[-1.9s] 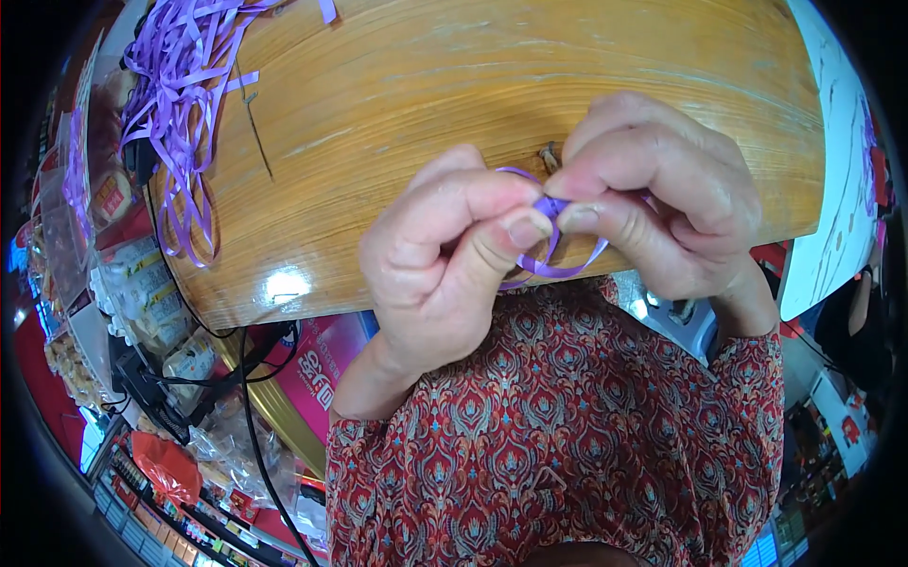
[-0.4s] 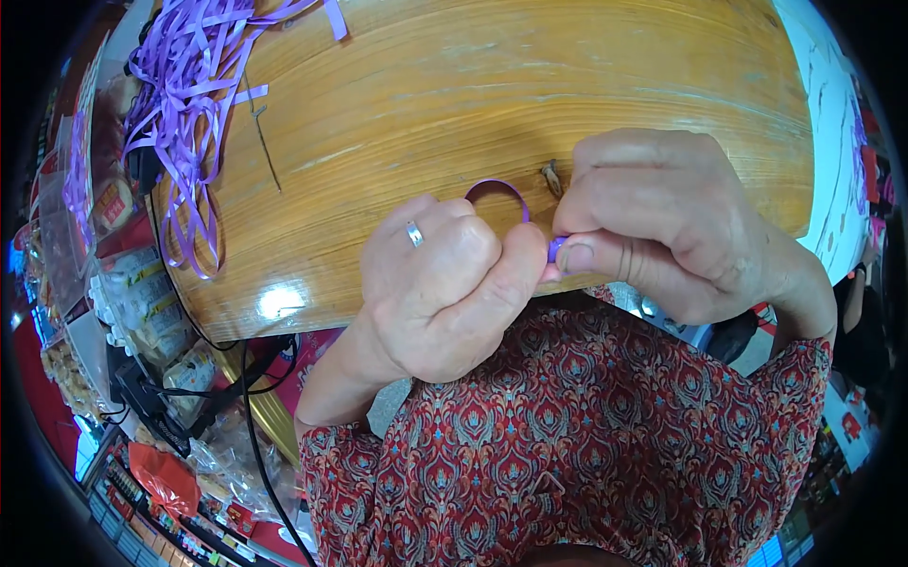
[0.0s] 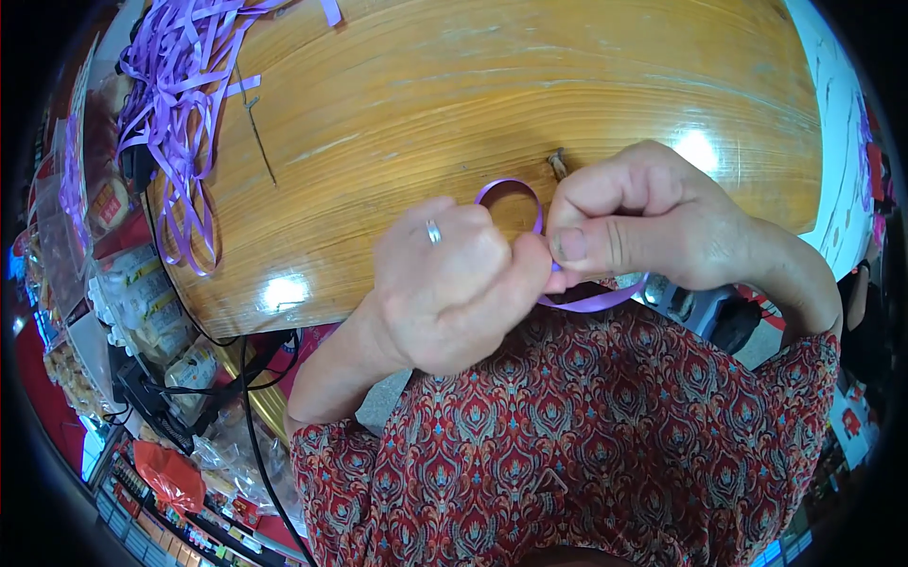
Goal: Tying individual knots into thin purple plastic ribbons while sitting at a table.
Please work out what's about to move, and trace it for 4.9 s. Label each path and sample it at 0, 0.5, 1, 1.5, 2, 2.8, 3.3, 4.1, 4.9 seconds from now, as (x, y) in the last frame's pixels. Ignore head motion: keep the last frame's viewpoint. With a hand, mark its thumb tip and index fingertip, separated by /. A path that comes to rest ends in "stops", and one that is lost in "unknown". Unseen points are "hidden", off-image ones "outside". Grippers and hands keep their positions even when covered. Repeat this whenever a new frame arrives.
thin purple ribbon: (553, 269) (528, 216) (538, 216) (542, 165) outside outside stops
thin purple ribbon: hidden hidden hidden hidden hidden outside (234, 48) (299, 186) (355, 169)
left hand: (526, 274)/(537, 247) (501, 201)/(488, 184) (477, 189)/(518, 176) (521, 200)/(495, 122) (411, 174)/(400, 128) (368, 199)/(370, 161) (377, 164)/(361, 11) (583, 131)/(587, 56) (533, 193)/(536, 177)
right hand: (561, 242)/(570, 273) (564, 226)/(533, 128) (561, 191)/(518, 134) (609, 90)/(547, 85) unknown

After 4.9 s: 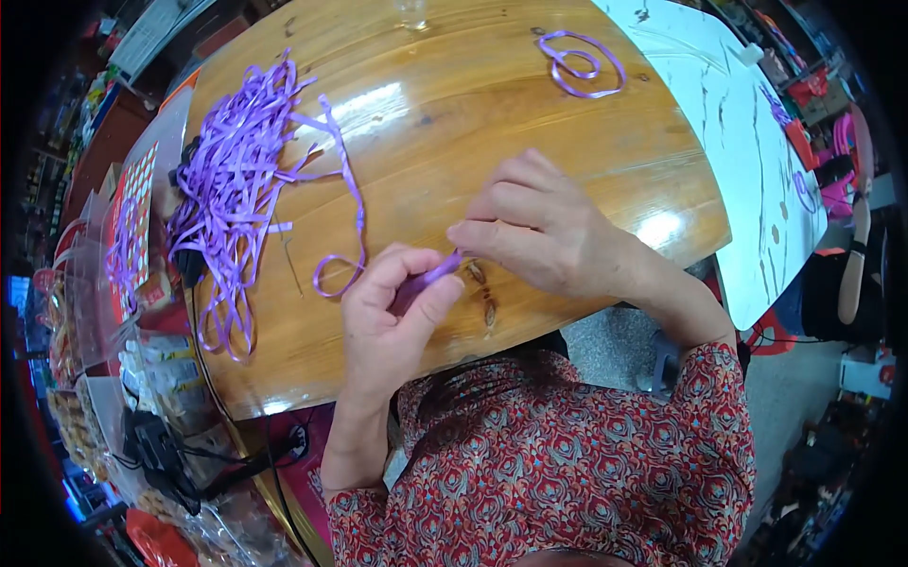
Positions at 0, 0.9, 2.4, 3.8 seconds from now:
thin purple ribbon: (355, 266) (396, 205) (398, 201) (341, 272)
left hand: (443, 274)/(444, 266) (427, 264)/(429, 255) (395, 244)/(395, 225) (433, 251)/(429, 244)
right hand: (486, 257)/(461, 231) (492, 271)/(491, 256) (446, 272)/(447, 254) (471, 260)/(460, 226)

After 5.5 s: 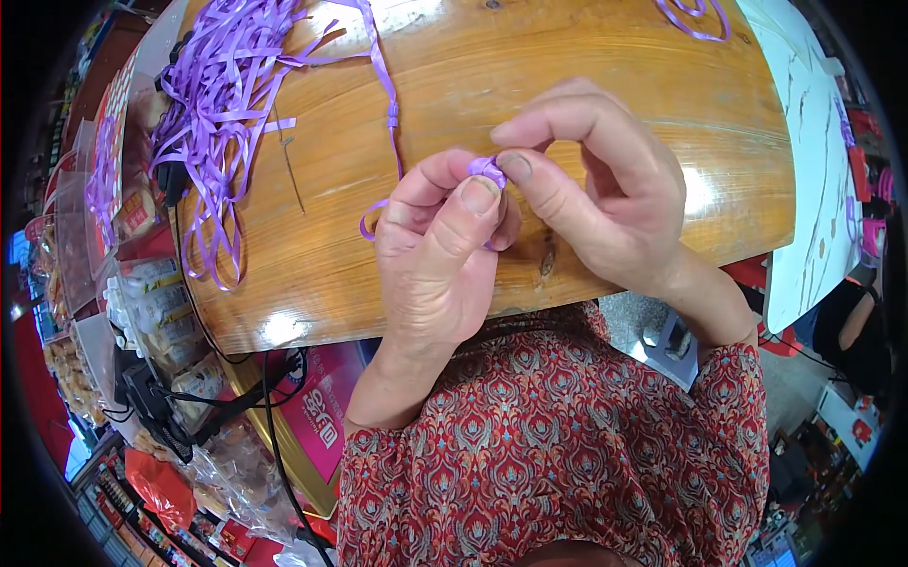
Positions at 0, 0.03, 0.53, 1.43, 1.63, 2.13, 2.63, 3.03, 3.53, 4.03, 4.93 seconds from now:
thin purple ribbon: (386, 201) (384, 201) (383, 198) (398, 205) (395, 200) (397, 198) (389, 185) (424, 118) (464, 134) (482, 129) (451, 148)
left hand: (471, 195)/(474, 167) (470, 194)/(473, 165) (476, 196)/(475, 175) (497, 197)/(499, 164) (489, 188)/(489, 159) (508, 201)/(503, 169) (490, 192)/(487, 162) (430, 191)/(439, 173) (479, 206)/(478, 202) (498, 205)/(498, 205) (473, 225)/(468, 230)
right hand: (517, 164)/(511, 138) (518, 166)/(511, 139) (525, 201)/(514, 172) (543, 148)/(537, 141) (555, 150)/(542, 113) (538, 185)/(539, 171) (535, 153)/(526, 138) (500, 218)/(504, 191) (573, 245)/(595, 223) (576, 248)/(599, 228) (582, 231)/(585, 206)

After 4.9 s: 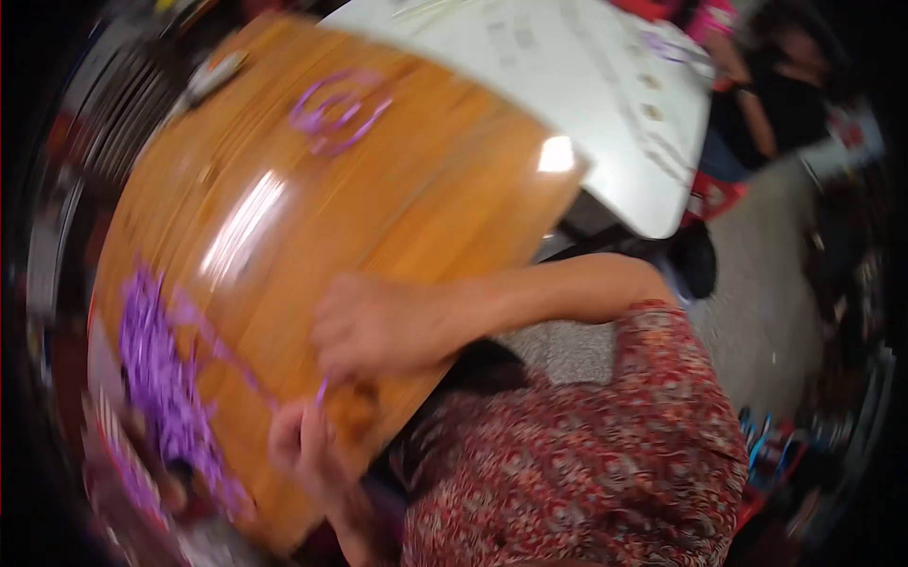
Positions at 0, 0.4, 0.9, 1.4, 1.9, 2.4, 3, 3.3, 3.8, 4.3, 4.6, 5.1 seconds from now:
thin purple ribbon: (261, 390) (247, 397) (274, 463) (288, 353) (285, 362) (254, 358) (237, 386) (242, 387) (245, 387) (244, 389) (247, 385) (240, 392)
left hand: (315, 409)/(314, 414) (283, 407)/(283, 398) (166, 526)/(167, 510) (173, 449)/(154, 452) (278, 375)/(277, 355) (263, 380)/(236, 362) (278, 353)/(272, 337) (284, 362)/(287, 353) (283, 371)/(282, 366) (295, 377)/(295, 367) (314, 352)/(307, 347) (302, 355)/(291, 348)
right hand: (355, 376)/(344, 363) (344, 365)/(310, 345) (337, 444)/(328, 440) (354, 276)/(344, 275) (326, 334)/(300, 321) (325, 348)/(305, 342) (318, 364)/(311, 347) (322, 362)/(323, 346) (320, 363)/(307, 347) (334, 366)/(323, 351) (348, 341)/(327, 339) (339, 362)/(330, 357)

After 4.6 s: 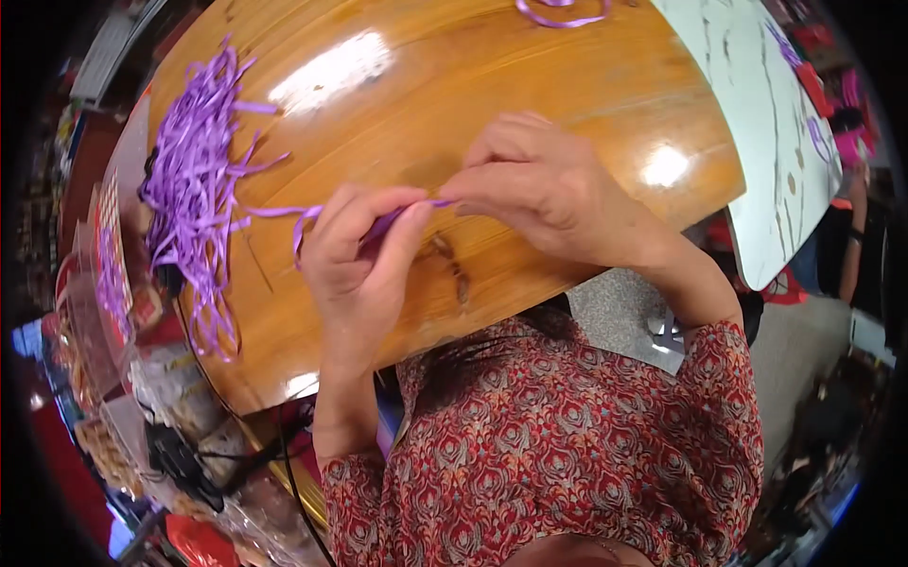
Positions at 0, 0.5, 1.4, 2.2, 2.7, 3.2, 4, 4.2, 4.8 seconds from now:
thin purple ribbon: (312, 215) (296, 221) (302, 227) (298, 229) (300, 235) (300, 232) (301, 236) stops
left hand: (415, 209)/(411, 200) (403, 205)/(393, 192) (417, 218)/(400, 197) (395, 232)/(392, 222) (406, 240)/(403, 230) (397, 236)/(384, 229) (386, 243)/(370, 232) (377, 252)/(369, 236) (371, 261)/(368, 247)
right hand: (476, 213)/(455, 198) (454, 231)/(441, 221) (439, 210)/(401, 193) (440, 229)/(398, 199) (453, 238)/(404, 216) (429, 234)/(410, 216) (402, 221)/(368, 203) (404, 230)/(382, 205) (410, 255)/(392, 241)

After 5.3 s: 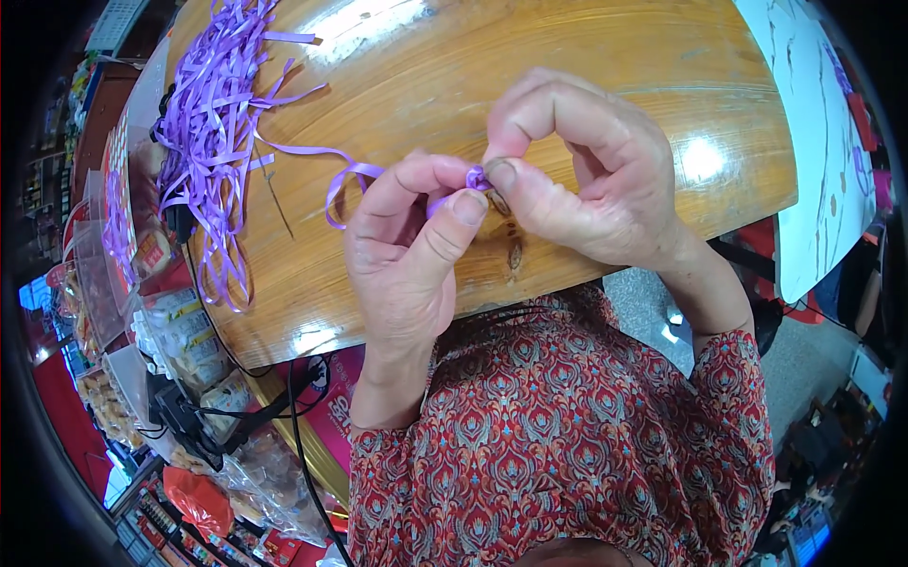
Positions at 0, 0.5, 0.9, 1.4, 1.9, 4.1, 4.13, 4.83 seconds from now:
thin purple ribbon: (359, 169) (364, 164) (370, 167) (365, 175) (367, 178) (343, 246) (344, 250) (342, 256)
left hand: (472, 199)/(457, 167) (475, 214)/(457, 191) (481, 226)/(465, 208) (457, 230)/(446, 223) (482, 229)/(473, 222) (456, 233)/(451, 192) (460, 230)/(446, 183) (457, 247)/(484, 226)
right hand: (507, 173)/(512, 159) (523, 176)/(514, 152) (536, 249)/(494, 202) (579, 195)/(578, 158) (532, 247)/(507, 195) (504, 214)/(429, 185) (502, 212)/(424, 183) (496, 242)/(440, 212)

